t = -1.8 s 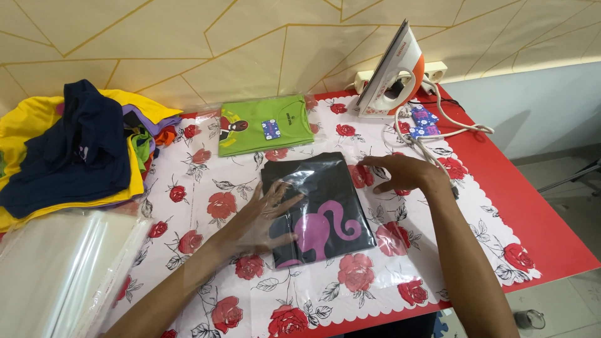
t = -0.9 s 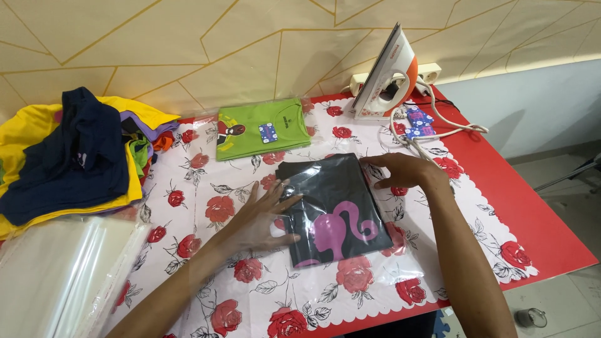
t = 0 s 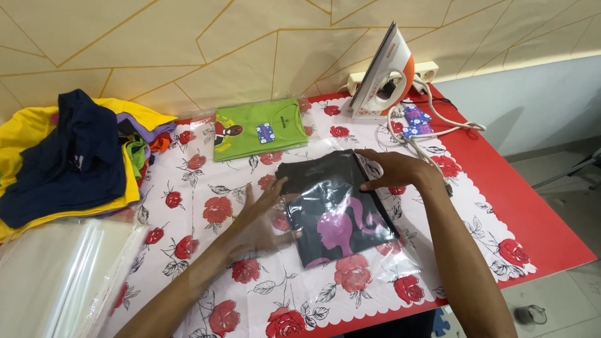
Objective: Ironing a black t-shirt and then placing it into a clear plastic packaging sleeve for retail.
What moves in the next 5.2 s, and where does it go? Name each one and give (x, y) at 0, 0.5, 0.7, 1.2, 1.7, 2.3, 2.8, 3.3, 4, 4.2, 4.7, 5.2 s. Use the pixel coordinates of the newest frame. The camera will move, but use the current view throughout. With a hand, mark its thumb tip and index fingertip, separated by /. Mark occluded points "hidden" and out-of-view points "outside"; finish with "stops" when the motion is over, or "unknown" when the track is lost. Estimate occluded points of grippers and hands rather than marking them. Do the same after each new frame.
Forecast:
clear plastic sleeve: (319, 218) (321, 219) (321, 217) (322, 219) (316, 221) (307, 223) (307, 223) (307, 223) (307, 223) (307, 223) (316, 221) (325, 222)
left hand: (300, 241)/(301, 191) (304, 242)/(307, 191) (309, 240)/(311, 192) (309, 242)/(309, 195) (279, 238)/(281, 195) (193, 206)/(198, 185) (218, 211)/(207, 185) (213, 217)/(200, 187) (239, 242)/(228, 194) (239, 242)/(227, 194) (237, 239)/(228, 190) (208, 206)/(191, 188)
right hand: (362, 191)/(360, 151) (362, 194)/(359, 151) (360, 194)/(359, 151) (339, 179)/(338, 147) (300, 205)/(297, 171) (290, 229)/(280, 186) (294, 214)/(288, 175) (306, 196)/(306, 161) (298, 205)/(295, 167) (298, 209)/(293, 171) (305, 190)/(305, 160) (314, 188)/(322, 165)

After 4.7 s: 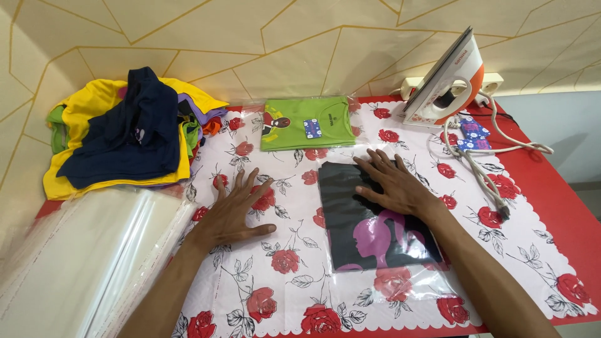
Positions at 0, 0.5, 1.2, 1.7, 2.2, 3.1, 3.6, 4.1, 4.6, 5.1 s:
black t-shirt with pink print: (376, 216) (374, 219) (346, 225) (333, 228) (334, 228) (334, 235) (333, 230) (331, 229) (332, 230) (331, 236)
clear plastic sleeve: (364, 223) (371, 225) (347, 223) (333, 226) (332, 226) (332, 232) (331, 229) (328, 228) (329, 229) (329, 234)
left hand: (279, 229)/(273, 180) (251, 192)/(237, 173) (246, 185)/(232, 173) (256, 191)/(249, 170) (258, 194)/(251, 172) (254, 185)/(257, 175) (251, 181)/(251, 179) (248, 180)/(253, 181) (263, 201)/(252, 176) (267, 207)/(255, 179)
right hand: (351, 191)/(352, 160) (359, 190)/(368, 167) (363, 202)/(398, 220) (389, 174)/(400, 157) (398, 177)/(393, 161) (399, 182)/(392, 167) (405, 181)/(400, 171) (403, 178)/(398, 180) (400, 174)/(398, 179) (380, 196)/(378, 174)

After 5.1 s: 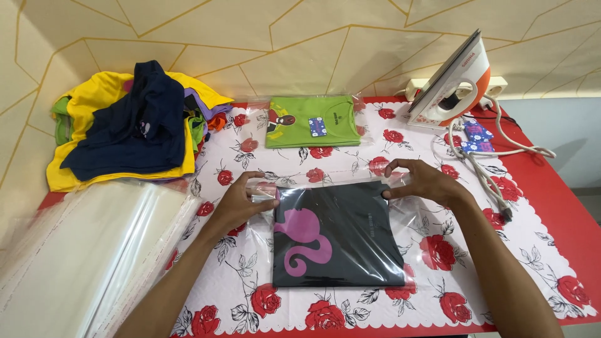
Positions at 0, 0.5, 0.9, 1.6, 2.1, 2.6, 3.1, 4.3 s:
black t-shirt with pink print: (336, 233) (329, 212) (330, 213) (328, 206) (326, 221) stops
clear plastic sleeve: (336, 230) (329, 210) (329, 210) (328, 205) (328, 218) stops
left hand: (274, 203)/(261, 175) (261, 189)/(245, 148) (253, 188)/(240, 152) (258, 182)/(248, 159) (266, 189)/(256, 176) (264, 187)/(243, 164) (306, 228)/(298, 185) (259, 185)/(244, 173)
right hand: (385, 194)/(384, 173) (406, 184)/(406, 158) (412, 186)/(415, 159) (394, 173)/(389, 149) (379, 177)/(376, 158) (383, 170)/(390, 149) (326, 223)/(328, 181) (380, 173)/(393, 160)

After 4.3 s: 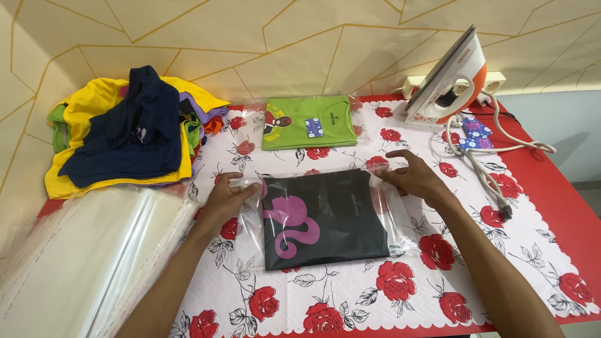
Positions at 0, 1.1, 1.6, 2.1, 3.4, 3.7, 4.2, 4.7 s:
black t-shirt with pink print: (323, 219) (320, 200) (333, 201) (335, 222) (328, 260) (329, 260) (333, 246) (345, 234)
clear plastic sleeve: (323, 216) (320, 195) (329, 191) (331, 211) (315, 241) (316, 240) (318, 232) (330, 228)
left hand: (255, 187)/(240, 175) (263, 191)/(239, 146) (266, 202)/(233, 145) (249, 174)/(218, 143) (226, 168)/(217, 153) (209, 156)/(198, 136) (207, 178)/(179, 156) (208, 183)/(195, 172)
right hand: (376, 172)/(389, 158) (377, 175)/(387, 117) (387, 168)/(397, 111) (381, 182)/(390, 127) (366, 209)/(371, 156) (374, 228)/(366, 164) (368, 191)/(379, 133) (388, 172)/(383, 151)

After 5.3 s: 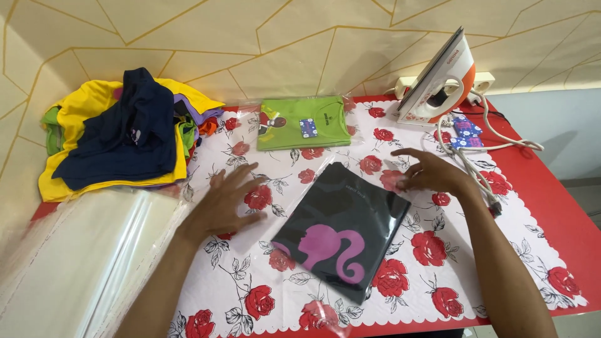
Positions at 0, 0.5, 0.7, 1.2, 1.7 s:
black t-shirt with pink print: (342, 230) (347, 218) (348, 211) (347, 207) (347, 205)
clear plastic sleeve: (332, 229) (340, 221) (341, 216) stops
left hand: (267, 216)/(265, 178) (268, 243)/(259, 188) (269, 245)/(259, 188) (266, 245)/(254, 187) (259, 223)/(249, 175)
right hand: (402, 185)/(396, 155) (402, 162)/(403, 142) (400, 150)/(407, 130) (392, 160)/(406, 127) (470, 138)/(467, 131)

